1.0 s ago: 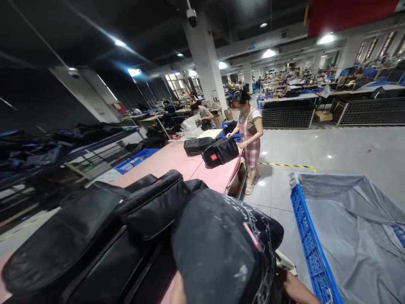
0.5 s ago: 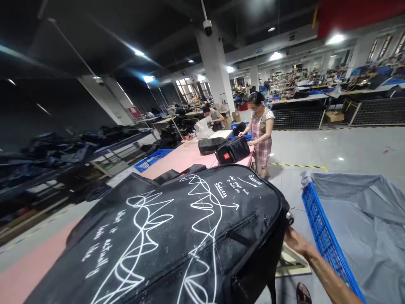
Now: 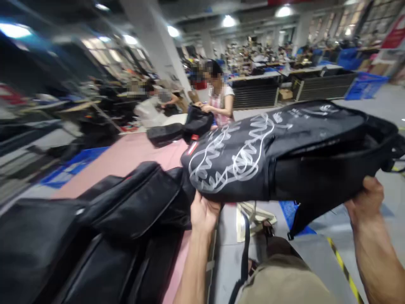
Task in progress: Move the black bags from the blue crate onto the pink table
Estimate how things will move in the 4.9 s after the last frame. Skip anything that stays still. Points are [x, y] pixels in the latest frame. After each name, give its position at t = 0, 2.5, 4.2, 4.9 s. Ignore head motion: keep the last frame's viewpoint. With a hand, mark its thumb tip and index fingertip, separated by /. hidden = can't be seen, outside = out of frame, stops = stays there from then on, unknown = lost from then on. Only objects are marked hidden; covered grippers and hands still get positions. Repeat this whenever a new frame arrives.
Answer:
black backpack with white print: [285, 156] hidden [312, 215] [312, 215]
black backpack with white print: [130, 203] [144, 199] [215, 243] [226, 242]
left hand: [210, 183]/[223, 179] [160, 223]/[157, 213] [189, 264]/[188, 263] [197, 233]/[199, 230]
right hand: [365, 173]/[357, 161] [242, 214]/[240, 214] [234, 203]/[242, 207] [235, 217]/[228, 198]

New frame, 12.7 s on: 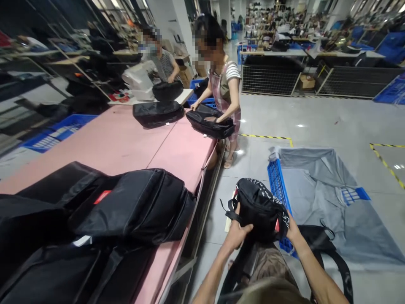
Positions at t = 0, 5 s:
black backpack with white print: [261, 211] [312, 231]
left hand: [255, 225]/[242, 200] [236, 215]/[232, 211]

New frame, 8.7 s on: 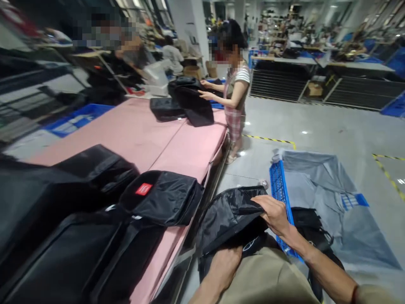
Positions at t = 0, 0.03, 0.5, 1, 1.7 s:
black backpack with red label: [231, 224] [234, 223] [269, 199] [262, 175] [263, 194]
left hand: [231, 263]/[241, 253] [233, 261]/[245, 251] [257, 203]/[263, 181] [258, 169]/[257, 173] [260, 172]/[253, 183]
right hand: [258, 206]/[250, 201] [262, 207]/[254, 202] [289, 197]/[284, 195] [268, 170]/[274, 177] unknown

